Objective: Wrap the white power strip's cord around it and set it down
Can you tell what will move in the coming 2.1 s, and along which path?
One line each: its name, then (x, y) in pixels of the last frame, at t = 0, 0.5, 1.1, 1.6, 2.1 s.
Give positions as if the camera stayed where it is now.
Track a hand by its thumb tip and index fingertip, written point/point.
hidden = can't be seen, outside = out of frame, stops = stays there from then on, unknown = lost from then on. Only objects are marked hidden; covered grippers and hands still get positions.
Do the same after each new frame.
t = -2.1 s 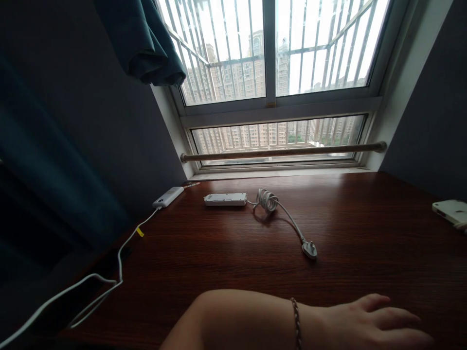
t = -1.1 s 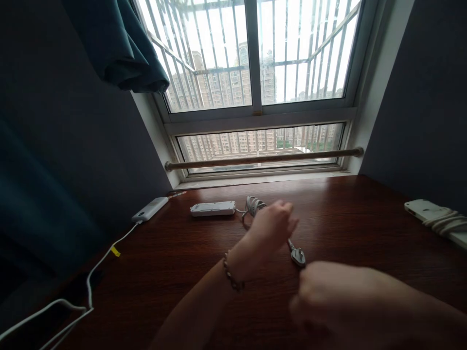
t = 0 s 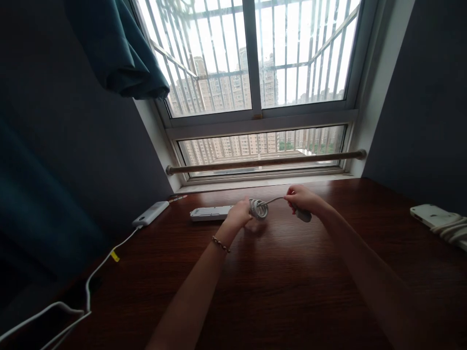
white power strip with blue sockets and cord: (212, 214) (220, 215) (231, 221) (234, 229) (236, 237)
left hand: (252, 217)/(250, 201) (255, 205)/(260, 203) (252, 195)/(246, 194) (257, 199)/(256, 197) (259, 200)/(257, 189)
right hand: (284, 198)/(287, 199) (279, 172)/(271, 170) (278, 165)/(272, 168) (258, 190)/(257, 194) (255, 199)/(253, 209)

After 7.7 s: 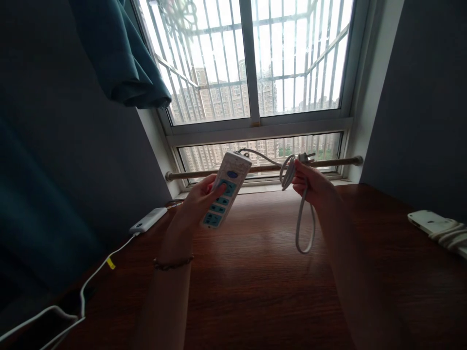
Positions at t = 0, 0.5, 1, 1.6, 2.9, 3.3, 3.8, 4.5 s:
white power strip with blue sockets and cord: (225, 191) (198, 181) (204, 182) (211, 183) (111, 202) (139, 194) (212, 197) (236, 198)
left hand: (227, 186)/(228, 181) (202, 174)/(198, 173) (202, 176)/(204, 174) (209, 179)/(211, 179) unknown
right hand: (296, 160)/(300, 170) (314, 152)/(325, 160) (274, 186)/(285, 191) (255, 201)/(255, 200) (356, 178)/(355, 178) (356, 171)/(361, 162) (319, 166)/(319, 160) (262, 192)/(263, 195)

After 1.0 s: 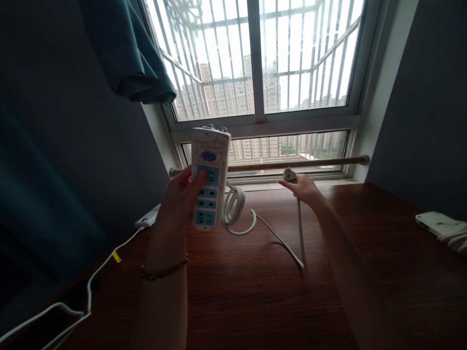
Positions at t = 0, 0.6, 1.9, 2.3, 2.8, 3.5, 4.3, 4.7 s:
white power strip with blue sockets and cord: (209, 178) (217, 178) (117, 196) (145, 188) (217, 194) (242, 195) (226, 185) (218, 182)
right hand: (279, 183)/(290, 188) (259, 198)/(259, 198) (363, 177)/(362, 177) (364, 170)/(369, 160) (326, 163)/(326, 158) (266, 189)/(267, 193) (262, 196)/(256, 196) (260, 210)/(253, 215)

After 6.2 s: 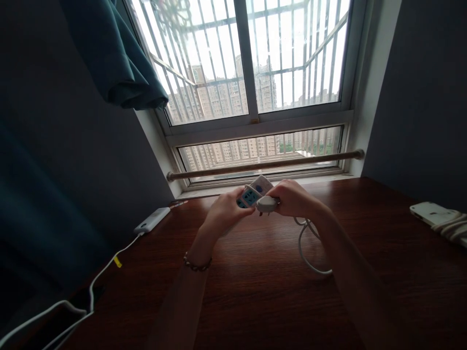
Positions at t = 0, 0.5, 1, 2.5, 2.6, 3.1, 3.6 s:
white power strip with blue sockets and cord: (250, 195) (259, 219) (192, 180) (205, 184) (212, 185) (191, 181) (249, 213)
left hand: (254, 210)/(251, 197) (248, 238)/(260, 214) (192, 174)/(186, 166) (200, 169)/(217, 176) (206, 169)/(224, 176) (199, 174)/(190, 175) (251, 226)/(256, 207)
right hand: (271, 207)/(268, 208) (257, 202)/(255, 200) (288, 176)/(293, 176) unknown

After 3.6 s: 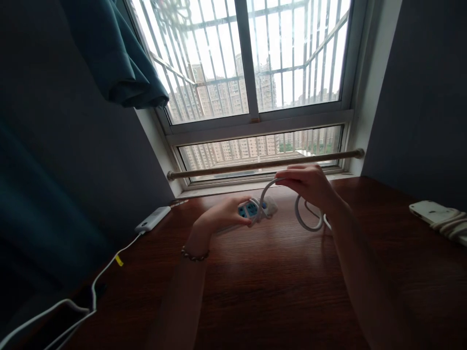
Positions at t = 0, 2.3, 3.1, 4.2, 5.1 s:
white power strip with blue sockets and cord: (250, 211) (208, 187) (261, 212) (191, 183) (209, 189)
right hand: (280, 183)/(276, 181) (249, 201)/(254, 199) (259, 196)/(262, 203) (304, 168)/(304, 164) (312, 191)/(306, 186)

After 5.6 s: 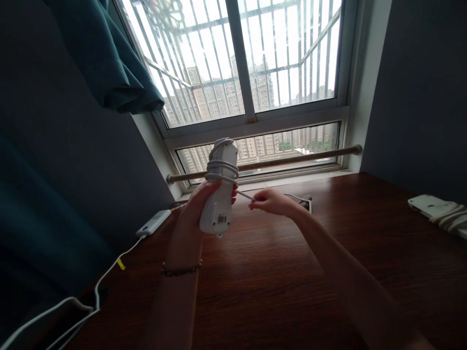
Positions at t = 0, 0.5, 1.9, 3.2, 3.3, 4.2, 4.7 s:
white power strip with blue sockets and cord: (220, 187) (258, 205) (266, 222) (243, 195) (244, 195) (261, 205) (272, 249)
left hand: (226, 181)/(232, 182) (269, 205)/(260, 196) (276, 232)/(280, 218) unknown
right hand: (250, 207)/(253, 208) (270, 205)/(273, 207) (285, 209)/(280, 213) (261, 217)/(256, 209) (261, 214)/(258, 208) (269, 212)/(273, 215) (240, 222)/(245, 221)

